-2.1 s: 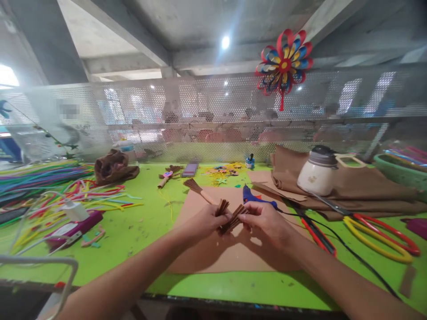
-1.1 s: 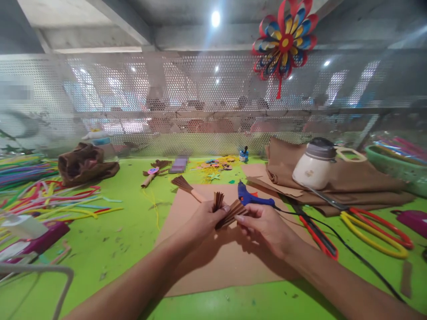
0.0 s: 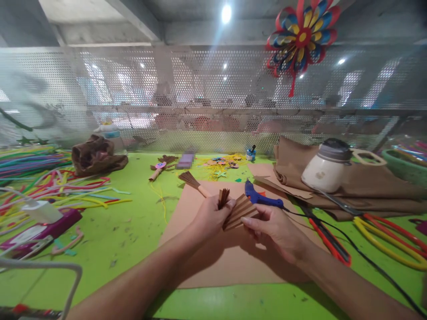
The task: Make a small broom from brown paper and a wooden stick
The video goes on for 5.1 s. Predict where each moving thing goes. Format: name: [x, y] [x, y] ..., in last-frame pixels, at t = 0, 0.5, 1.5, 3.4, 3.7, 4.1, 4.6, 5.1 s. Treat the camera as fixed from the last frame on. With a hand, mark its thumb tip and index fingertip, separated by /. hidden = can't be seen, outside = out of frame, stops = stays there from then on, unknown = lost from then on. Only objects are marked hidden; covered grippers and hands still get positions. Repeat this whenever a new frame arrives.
pleated brown paper piece: [240, 212] [238, 216] [245, 206] [227, 192] [223, 181] [204, 168] [206, 171] [207, 172]
pleated brown paper piece: [223, 198] [220, 195] [223, 198] [209, 188] [201, 181] [183, 176] stops
scissors with yellow and red handles: [364, 221] [364, 221] [364, 221] hidden hidden [242, 213] [233, 218] [235, 219]
left hand: [236, 202]/[233, 213] [238, 203]/[234, 212] [243, 204]/[243, 217] [225, 192]/[224, 199] [220, 183]/[219, 192] [202, 172]/[203, 178] [203, 175]/[203, 179] [205, 175]/[202, 180]

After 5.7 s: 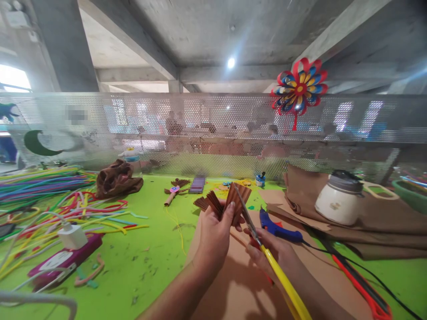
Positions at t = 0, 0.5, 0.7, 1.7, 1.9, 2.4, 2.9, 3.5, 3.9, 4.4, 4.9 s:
right hand: [245, 247]/[242, 233] [245, 248]/[244, 236] [243, 249]/[242, 237] [238, 257]/[239, 238] [239, 255]/[239, 235] [240, 256]/[239, 235] [241, 254]/[241, 238] [242, 254]/[242, 239] [243, 254]/[242, 241] [246, 248]/[242, 240] [246, 246]/[243, 238]

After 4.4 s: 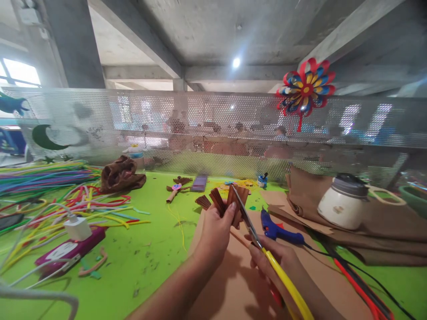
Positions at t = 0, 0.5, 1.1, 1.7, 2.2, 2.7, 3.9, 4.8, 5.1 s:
pleated brown paper piece: [238, 204] [237, 205] [233, 206] [240, 212] [242, 212] [242, 210] [235, 211] [237, 218] [247, 248]
pleated brown paper piece: [218, 201] [218, 201] [214, 199] [221, 203] [222, 204] [222, 203] [217, 198] [223, 201] [244, 227]
scissors with yellow and red handles: [265, 252] [265, 251] [263, 252] [267, 252] [267, 253] [267, 252] [268, 252] [270, 235] [272, 226]
left hand: [239, 203]/[237, 211] [239, 203]/[240, 213] [231, 200]/[233, 209] [238, 204]/[238, 210] [242, 204]/[244, 207] [241, 204]/[242, 205] [234, 204]/[233, 213] [239, 207]/[236, 218] [262, 238]/[251, 246]
right hand: [247, 246]/[243, 238] [247, 245]/[244, 237] [246, 252]/[244, 240] [252, 246]/[243, 237] [253, 245]/[243, 239] [252, 245]/[244, 238] [254, 246]/[245, 242] [256, 233]/[256, 231] [269, 229]/[266, 221]

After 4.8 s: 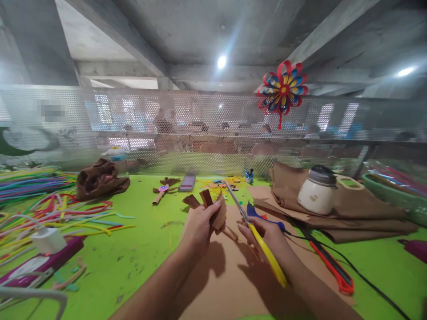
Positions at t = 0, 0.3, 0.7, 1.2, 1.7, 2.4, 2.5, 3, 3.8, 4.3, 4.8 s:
pleated brown paper piece: [220, 214] [230, 244] [236, 268] stops
pleated brown paper piece: [207, 199] [227, 222] [232, 230] [234, 220] [246, 227] [242, 226] [242, 226] [241, 221] stops
scissors with yellow and red handles: [252, 228] [255, 219] [257, 214] [259, 216] [258, 218] [262, 215] stops
left hand: [222, 203]/[219, 214] [244, 230]/[234, 239] [234, 238]/[235, 237] [241, 235]/[244, 232] [251, 236]/[256, 259] [242, 220]/[241, 232] [241, 220]/[241, 230] [238, 214]/[235, 225] [235, 212]/[232, 223] [230, 210]/[228, 220] [234, 212]/[232, 220]
right hand: [239, 226]/[240, 225] [252, 222]/[250, 215] [253, 219]/[253, 213] [248, 223]/[250, 207] [250, 230]/[248, 209] [252, 223]/[253, 206] [252, 224]/[254, 206] [253, 223]/[253, 204] [252, 227]/[254, 204] [255, 221]/[257, 201] [253, 223]/[259, 202]

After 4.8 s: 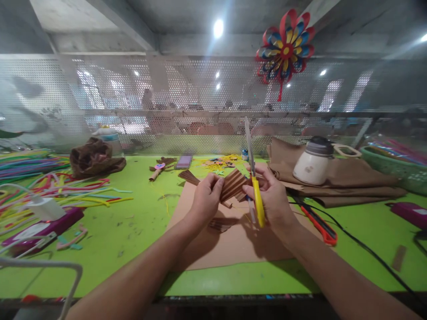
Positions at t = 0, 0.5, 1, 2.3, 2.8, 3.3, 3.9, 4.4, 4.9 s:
pleated brown paper piece: [232, 186] [232, 188] [224, 183] [230, 190] [227, 176] [207, 160] [212, 165] stops
scissors with yellow and red handles: [254, 180] [241, 181] [244, 180] [249, 186] [254, 182] [242, 194] [240, 197] stops
left hand: [224, 180]/[223, 187] [235, 184]/[241, 195] [229, 185]/[234, 176] [227, 180]/[231, 185] [222, 176]/[226, 178] [203, 162]/[206, 164] [209, 166]/[214, 169] stops
right hand: [242, 187]/[249, 170] [245, 194]/[241, 174] [243, 191]/[244, 172] [235, 194]/[240, 179] [238, 188]/[243, 177] [225, 200]/[227, 193] [226, 198]/[225, 196] stops

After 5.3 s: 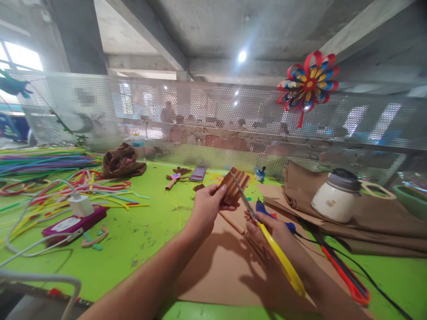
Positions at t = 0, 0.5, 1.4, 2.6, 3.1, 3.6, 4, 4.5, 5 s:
right hand: [246, 224]/[242, 223] [244, 225]/[241, 221] [243, 228]/[242, 219] [245, 222]/[243, 222] [245, 219]/[242, 215] [249, 217]/[245, 225] [252, 215]/[245, 223] [251, 217]/[245, 229] [250, 216]/[252, 239]

